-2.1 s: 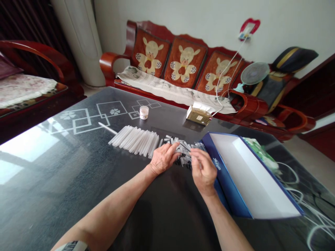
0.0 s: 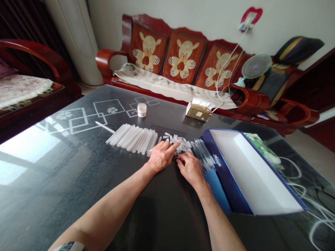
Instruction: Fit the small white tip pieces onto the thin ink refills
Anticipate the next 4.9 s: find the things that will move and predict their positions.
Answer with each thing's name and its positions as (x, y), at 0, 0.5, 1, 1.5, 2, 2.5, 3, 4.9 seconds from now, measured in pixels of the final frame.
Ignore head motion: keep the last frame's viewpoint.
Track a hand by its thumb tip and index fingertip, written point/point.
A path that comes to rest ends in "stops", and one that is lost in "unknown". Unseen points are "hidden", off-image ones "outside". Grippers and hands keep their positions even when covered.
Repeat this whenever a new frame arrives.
translucent white pen barrel: (160, 149) (164, 149) (165, 149) (164, 149) (165, 149) (165, 149) (165, 149) (167, 140)
left hand: (174, 150)/(179, 143) (177, 153)/(179, 146) (178, 154)/(180, 148) (178, 154)/(180, 149) (178, 154)/(180, 148) (179, 155)/(180, 150) (179, 156)/(181, 150) (171, 143)/(172, 144)
right hand: (179, 159)/(176, 159) (185, 151)/(184, 148) (184, 152)/(183, 149) (183, 152)/(182, 149) (183, 152)/(181, 151) (184, 153)/(183, 152) (184, 153)/(183, 153) (189, 150)/(182, 155)

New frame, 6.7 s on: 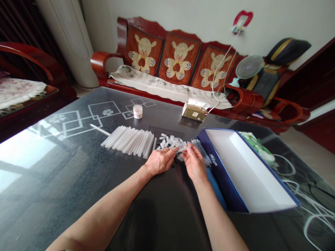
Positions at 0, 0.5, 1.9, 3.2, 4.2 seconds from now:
translucent white pen barrel: (169, 151) (169, 151) (225, 141) hidden (218, 150)
left hand: (174, 156)/(178, 148) (175, 155)/(174, 153) (170, 152)/(175, 142) (145, 134)/(147, 132) unknown
right hand: (188, 148)/(189, 145) (184, 151)/(184, 145) (228, 146)/(226, 144) (189, 160)/(184, 155) (186, 160)/(182, 155)

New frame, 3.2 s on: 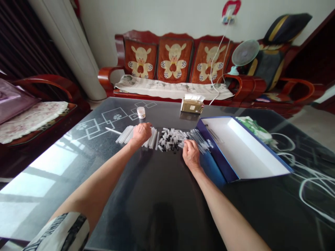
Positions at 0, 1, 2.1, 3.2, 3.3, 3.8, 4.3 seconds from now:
translucent white pen barrel: (158, 141) hidden hidden (171, 139) (171, 140) (176, 138) (172, 139)
thin black ink refill: hidden hidden hidden (189, 129) (189, 130) (199, 134) (197, 133)
right hand: (187, 145)/(183, 142) (185, 146)/(181, 142) (194, 139)/(193, 139) (192, 133)/(191, 131) (190, 134)/(191, 131) (196, 132)/(196, 131) (194, 133)/(194, 132)

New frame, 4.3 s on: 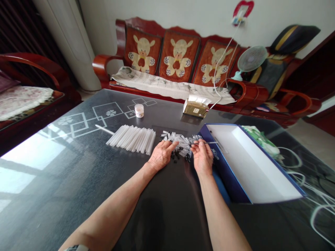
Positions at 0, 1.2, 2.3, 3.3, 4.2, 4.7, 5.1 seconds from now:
thin black ink refill: (204, 143) (184, 144) hidden (196, 140) (193, 139) hidden hidden
right hand: (201, 142)/(200, 140) (183, 147)/(182, 145) (197, 147)/(195, 149) (189, 142)/(185, 142) (200, 146)/(191, 137) (192, 149)/(187, 147) (180, 157)/(178, 156)

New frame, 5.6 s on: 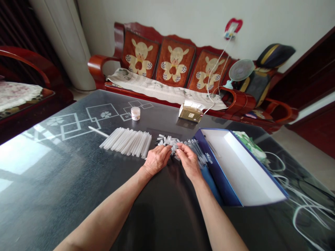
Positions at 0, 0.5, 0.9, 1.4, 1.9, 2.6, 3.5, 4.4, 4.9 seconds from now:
translucent white pen barrel: (165, 149) (166, 149) (164, 151) (157, 151) (158, 150) (158, 149) (158, 151) (160, 142) (156, 139)
left hand: (171, 152)/(171, 147) (171, 153)/(172, 149) (171, 154)/(172, 150) (171, 153)/(173, 148) (171, 154)/(174, 149) (171, 154)/(172, 149) (171, 155)/(173, 150) (165, 146)/(165, 148) (159, 138)/(161, 136)
right hand: (177, 150)/(177, 146) (176, 151)/(175, 148) (174, 152)/(173, 148) (176, 151)/(174, 149) (178, 151)/(174, 156) (176, 153)/(174, 152) (177, 151)/(174, 158) (183, 149)/(178, 154) (177, 153)/(172, 151)

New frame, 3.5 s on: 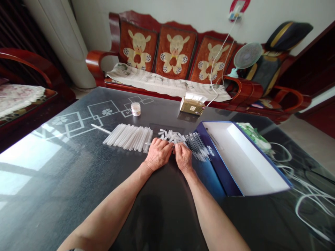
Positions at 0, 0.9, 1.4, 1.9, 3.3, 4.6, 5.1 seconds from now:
translucent white pen barrel: (159, 145) (160, 137) (157, 134) (155, 142) (167, 152) stops
left hand: (172, 149)/(174, 144) (166, 141)/(166, 142) (160, 133)/(161, 131) (158, 144)/(161, 139) (171, 156)/(175, 149) (169, 156)/(171, 156) (171, 155)/(173, 151)
right hand: (178, 145)/(175, 152) (184, 143)/(179, 147) (177, 146)/(173, 145) (167, 150)/(163, 146) (181, 150)/(181, 147) (178, 151)/(178, 149) (176, 152)/(177, 148)

